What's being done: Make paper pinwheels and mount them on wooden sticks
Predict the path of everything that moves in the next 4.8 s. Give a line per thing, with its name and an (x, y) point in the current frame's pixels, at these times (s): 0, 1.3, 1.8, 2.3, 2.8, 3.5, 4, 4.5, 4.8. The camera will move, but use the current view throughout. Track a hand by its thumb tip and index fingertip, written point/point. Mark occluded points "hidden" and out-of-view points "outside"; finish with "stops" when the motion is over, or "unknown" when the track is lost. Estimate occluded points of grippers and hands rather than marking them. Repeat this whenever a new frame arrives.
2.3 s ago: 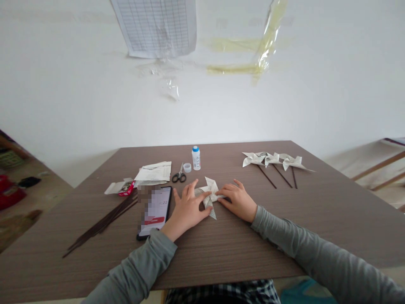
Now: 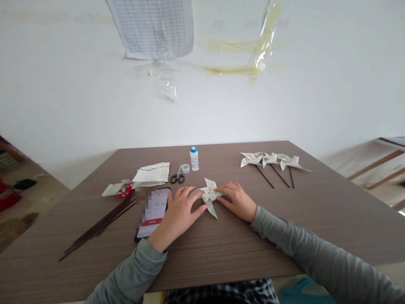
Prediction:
left hand: (201, 204)/(203, 193) (123, 184)/(122, 188) unknown

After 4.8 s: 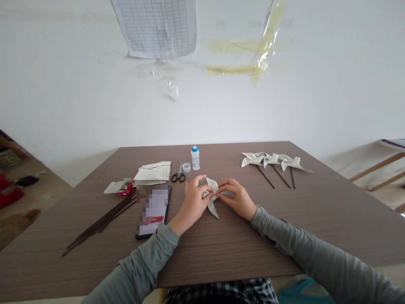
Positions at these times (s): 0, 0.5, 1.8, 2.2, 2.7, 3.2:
left hand: (209, 193)/(212, 194) (204, 192)/(203, 189) (209, 192)/(208, 189) (209, 192)/(210, 191) stops

